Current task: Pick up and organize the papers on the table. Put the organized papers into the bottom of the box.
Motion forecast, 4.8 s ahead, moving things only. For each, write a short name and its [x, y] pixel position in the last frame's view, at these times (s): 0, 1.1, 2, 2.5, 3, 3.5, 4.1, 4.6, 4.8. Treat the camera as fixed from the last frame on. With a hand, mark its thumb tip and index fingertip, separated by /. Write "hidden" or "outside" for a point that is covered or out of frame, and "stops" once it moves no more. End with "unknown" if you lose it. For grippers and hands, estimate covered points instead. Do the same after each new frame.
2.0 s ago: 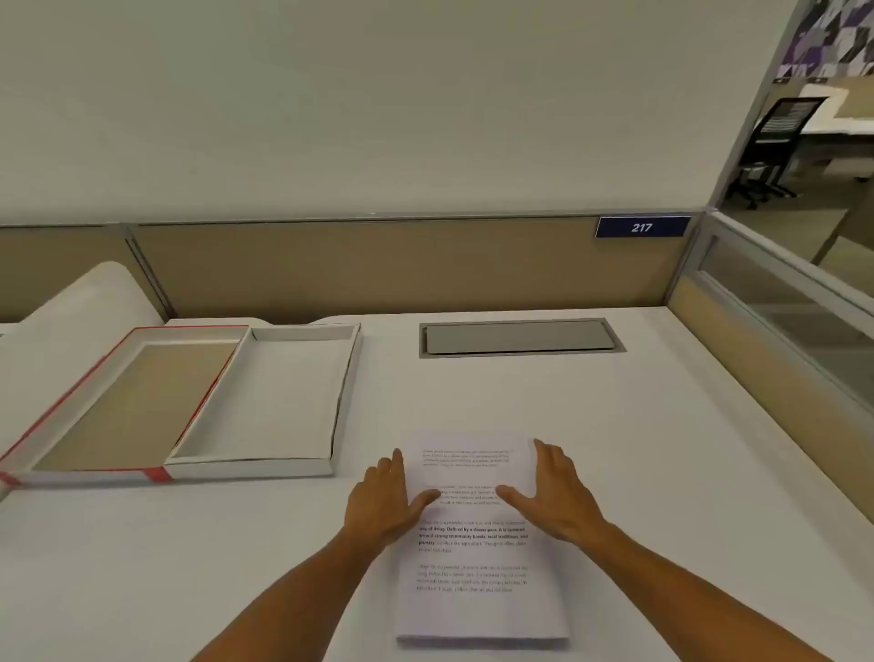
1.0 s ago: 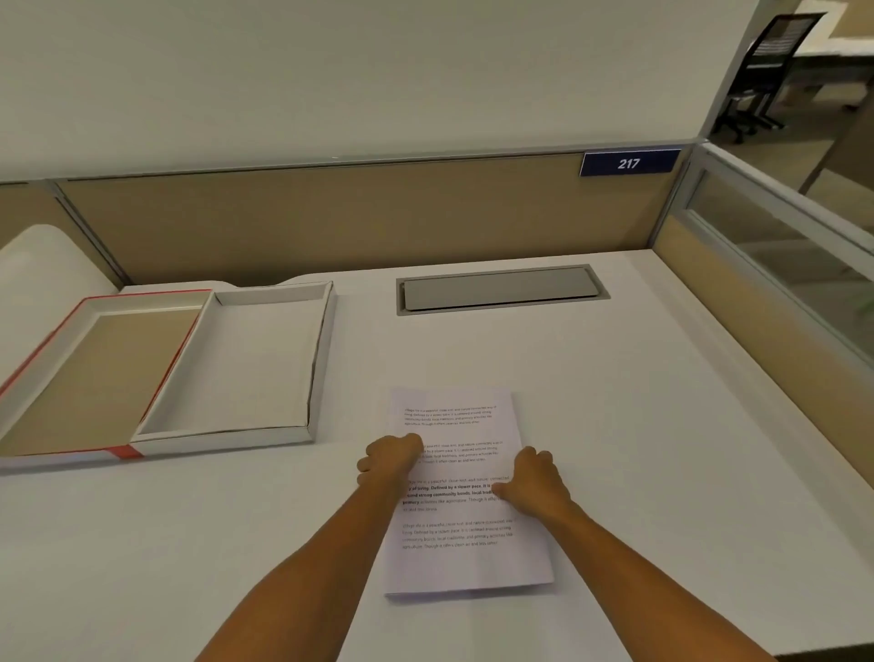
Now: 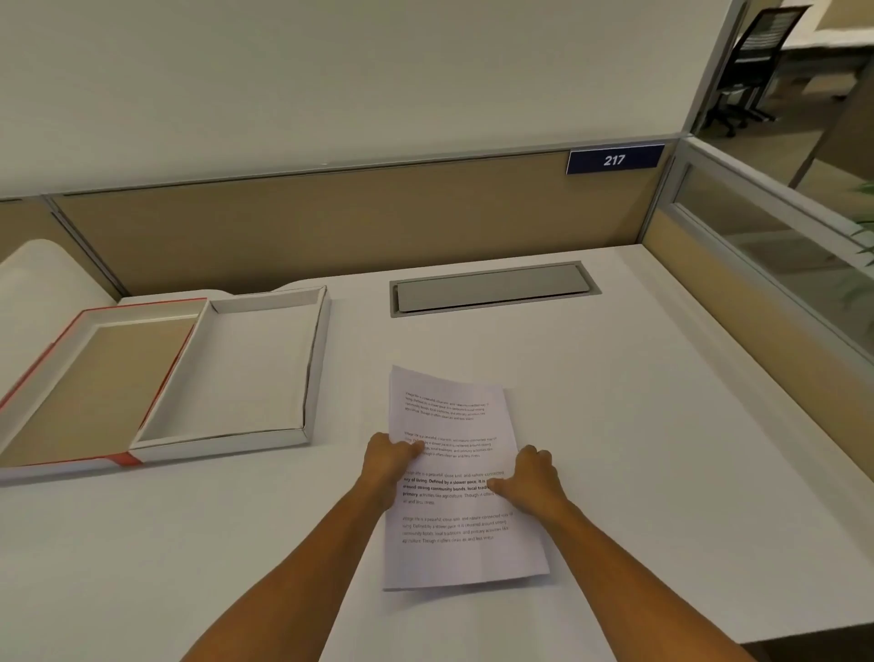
stack of printed papers: [456, 480] [444, 431] [434, 434] [432, 426] [445, 419] [427, 422] [278, 426] [218, 355] [225, 342]
left hand: [423, 446]/[417, 442] [400, 442]/[376, 409] [379, 447]/[355, 406] [368, 442]/[370, 427] [373, 431]/[376, 414] [363, 424]/[365, 411] [244, 394]/[226, 406] [200, 336]/[191, 347] [207, 328]/[197, 337]
right hand: [483, 481]/[518, 459] [490, 427]/[493, 401] [494, 444]/[516, 400] [516, 429]/[503, 410] [524, 423]/[510, 404] [504, 417]/[489, 407] [351, 390]/[342, 399] [287, 337]/[286, 335] [283, 326]/[287, 324]

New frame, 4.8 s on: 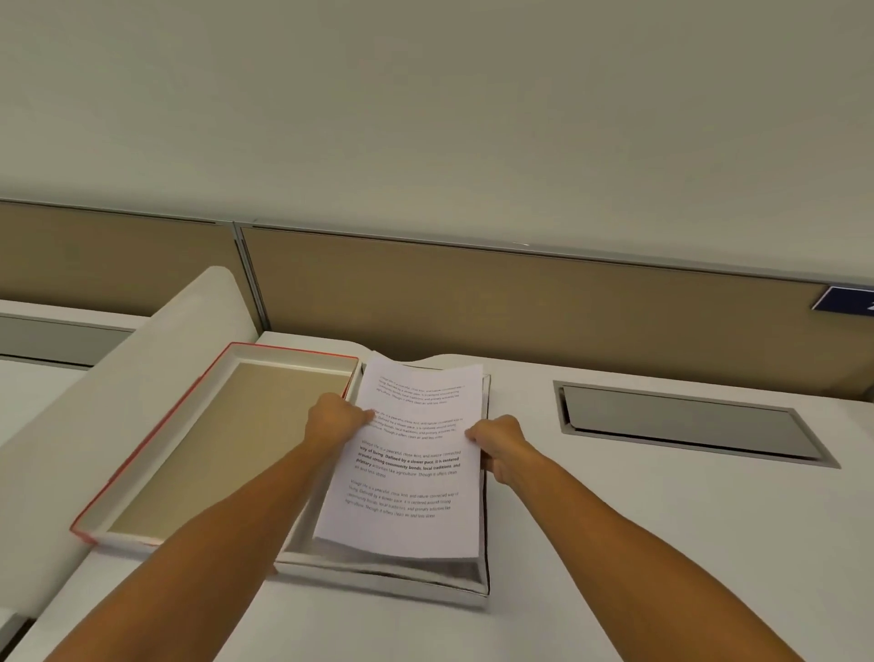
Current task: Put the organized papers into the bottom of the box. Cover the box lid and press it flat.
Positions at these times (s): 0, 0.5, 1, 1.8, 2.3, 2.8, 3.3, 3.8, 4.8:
stack of printed papers: [412, 453] [403, 450] [405, 455] [406, 456] [404, 458] [405, 458] [405, 469] stops
red-edged box lid: [223, 444] [223, 444] [223, 444] [223, 444] [223, 444] [223, 444] [223, 444] [223, 444] [243, 446]
left hand: [375, 413]/[359, 419] [373, 421]/[356, 423] [374, 413]/[358, 422] [374, 437]/[366, 447] [368, 445]/[358, 453] [356, 439]/[348, 455] [258, 478]/[246, 468] [218, 541]/[145, 578] [206, 552]/[186, 541]
right hand: [467, 436]/[468, 432] [457, 433]/[459, 434] [453, 443]/[448, 440] [440, 454]/[468, 436] [438, 478]/[439, 473] [436, 487]/[447, 473] [389, 509]/[416, 456] [323, 529]/[343, 466] [280, 546]/[288, 484]

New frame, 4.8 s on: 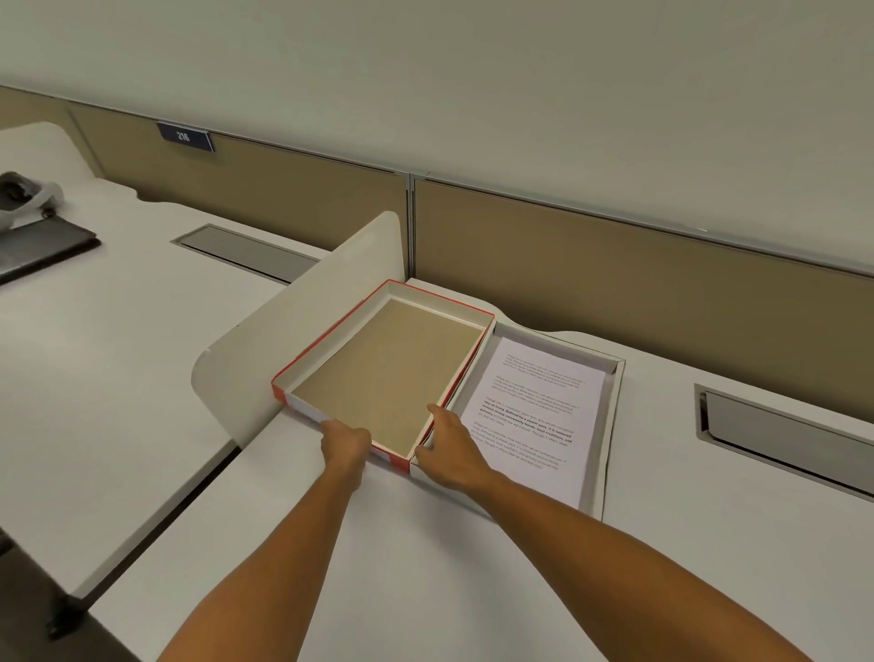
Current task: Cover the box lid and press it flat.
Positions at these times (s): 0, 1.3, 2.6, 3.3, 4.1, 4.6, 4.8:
red-edged box lid: [388, 369] [468, 342] [485, 349] [529, 384] [526, 406] stops
left hand: [358, 440]/[343, 428] [425, 447]/[402, 408] [413, 373]/[400, 378] [458, 387]/[441, 386] [461, 404]/[442, 407] [459, 411]/[441, 417] [459, 415]/[439, 421]
right hand: [418, 453]/[429, 405] [490, 332]/[477, 341] [562, 386]/[548, 389] [587, 431]/[626, 434] [597, 447]/[625, 452] [595, 465]/[618, 464] [597, 470]/[615, 466]

